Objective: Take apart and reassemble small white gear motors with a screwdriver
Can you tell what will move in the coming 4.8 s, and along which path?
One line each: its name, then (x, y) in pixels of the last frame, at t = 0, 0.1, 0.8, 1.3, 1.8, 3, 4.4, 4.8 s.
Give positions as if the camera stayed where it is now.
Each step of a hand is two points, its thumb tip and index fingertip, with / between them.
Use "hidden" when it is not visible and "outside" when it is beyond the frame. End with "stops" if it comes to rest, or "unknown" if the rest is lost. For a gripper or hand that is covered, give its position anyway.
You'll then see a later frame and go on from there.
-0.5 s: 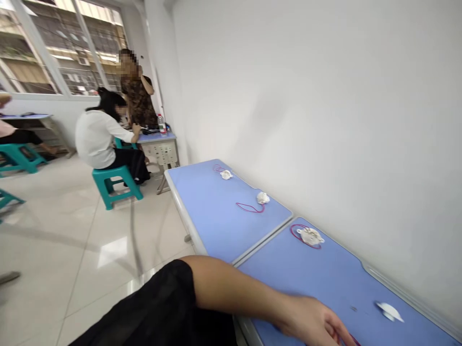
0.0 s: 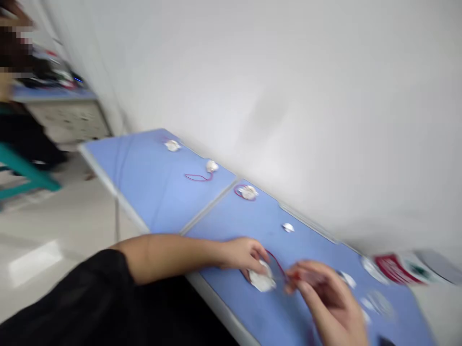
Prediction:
small screwdriver with clear and red handle: (298, 277) (296, 272) (301, 275) (303, 278) (303, 277) (304, 281) (301, 241) (303, 241)
right hand: (302, 283)/(299, 270) (302, 281)/(292, 264) (300, 276)/(304, 279) (298, 279)/(299, 278) (306, 280)/(300, 274) (306, 283)/(302, 281) (307, 242)/(304, 241) (309, 242)/(306, 241)

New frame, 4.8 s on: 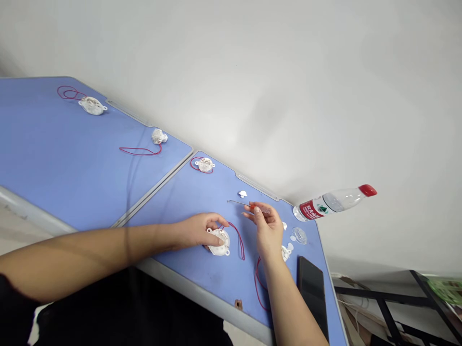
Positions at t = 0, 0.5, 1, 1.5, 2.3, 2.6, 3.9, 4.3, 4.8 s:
small screwdriver with clear and red handle: (252, 206) (255, 208) (263, 226) (257, 229) (257, 232) (256, 233) (239, 225) stops
left hand: (225, 246)/(228, 229) (225, 246)/(222, 231) (226, 247)/(226, 236) stops
right hand: (256, 206)/(255, 205) (261, 208)/(259, 206) (273, 225)/(270, 222) (265, 229)/(262, 225) (265, 234)/(262, 230) (262, 233)/(259, 229) (227, 215)/(235, 215) (237, 216)/(243, 217) (239, 218)/(244, 216)

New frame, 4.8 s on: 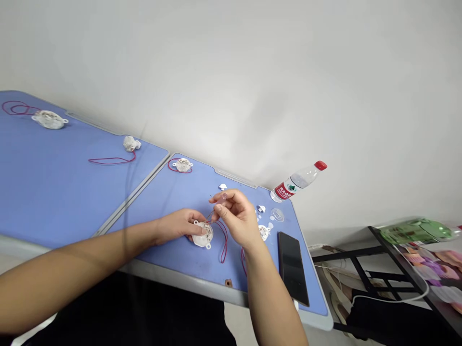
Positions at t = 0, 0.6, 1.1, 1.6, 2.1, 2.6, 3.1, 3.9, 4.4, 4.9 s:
small screwdriver with clear and red handle: (217, 209) (217, 209) (216, 212) (217, 211) (216, 213) (219, 212) (232, 208) (222, 213) (221, 213) (217, 215)
left hand: (211, 233)/(210, 230) (211, 234)/(210, 229) (210, 234)/(210, 222) (210, 235)/(211, 221) stops
right hand: (215, 205)/(220, 203) (214, 207)/(219, 205) (213, 211)/(216, 212) (219, 209)/(213, 208) (218, 212)/(212, 205) (220, 208)/(218, 199) (237, 205)/(235, 204) (217, 210)/(224, 212) (222, 212)/(215, 207) (221, 214)/(214, 209)

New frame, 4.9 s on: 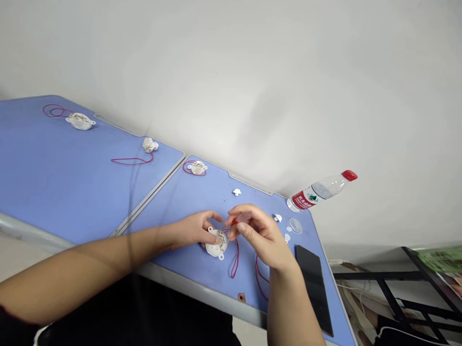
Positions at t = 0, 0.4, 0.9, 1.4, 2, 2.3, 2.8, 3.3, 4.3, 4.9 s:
white gear motor with red wire loop: (216, 243) (215, 244) (216, 246) (216, 244) (214, 239) (214, 238) (216, 237) (217, 234) stops
small screwdriver with clear and red handle: (235, 223) (237, 221) (237, 221) (236, 224) (248, 200) (245, 201) (245, 201) (246, 201) (243, 207) (243, 207)
right hand: (238, 223)/(231, 217) (231, 220)/(238, 223) (231, 218)/(240, 222) (237, 224)/(230, 222) (251, 196)/(251, 197) (243, 197)/(243, 198) (242, 197)/(242, 199) (245, 196)/(245, 197) (251, 202)/(247, 203) (250, 202)/(247, 203)

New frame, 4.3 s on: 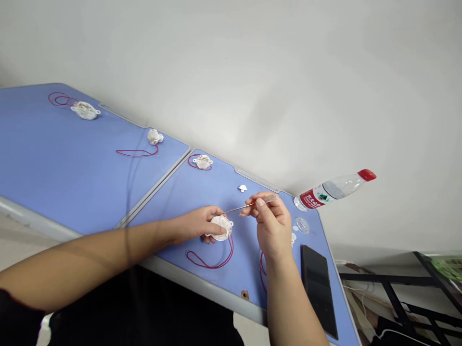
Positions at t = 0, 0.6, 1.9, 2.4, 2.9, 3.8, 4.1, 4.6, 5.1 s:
left hand: (230, 234)/(227, 223) (231, 233)/(228, 222) (231, 232)/(229, 225) (229, 232)/(228, 225) (229, 232)/(229, 225) (230, 234)/(229, 227) (230, 234)/(229, 227) (231, 233)/(229, 226) (229, 219)/(228, 224)

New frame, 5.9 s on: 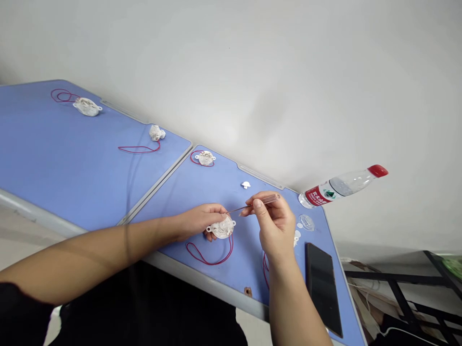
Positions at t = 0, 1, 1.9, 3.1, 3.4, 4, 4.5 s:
left hand: (233, 218)/(230, 223) (232, 231)/(234, 226) (233, 234)/(232, 227) (232, 230)/(234, 227) (232, 230)/(235, 224) (233, 232)/(235, 223) (232, 235)/(232, 224)
right hand: (255, 199)/(253, 203) (245, 208)/(242, 204) (247, 204)/(248, 206) (252, 202)/(258, 205) (254, 202)/(249, 193) (251, 208)/(249, 198) (249, 205)/(255, 208)

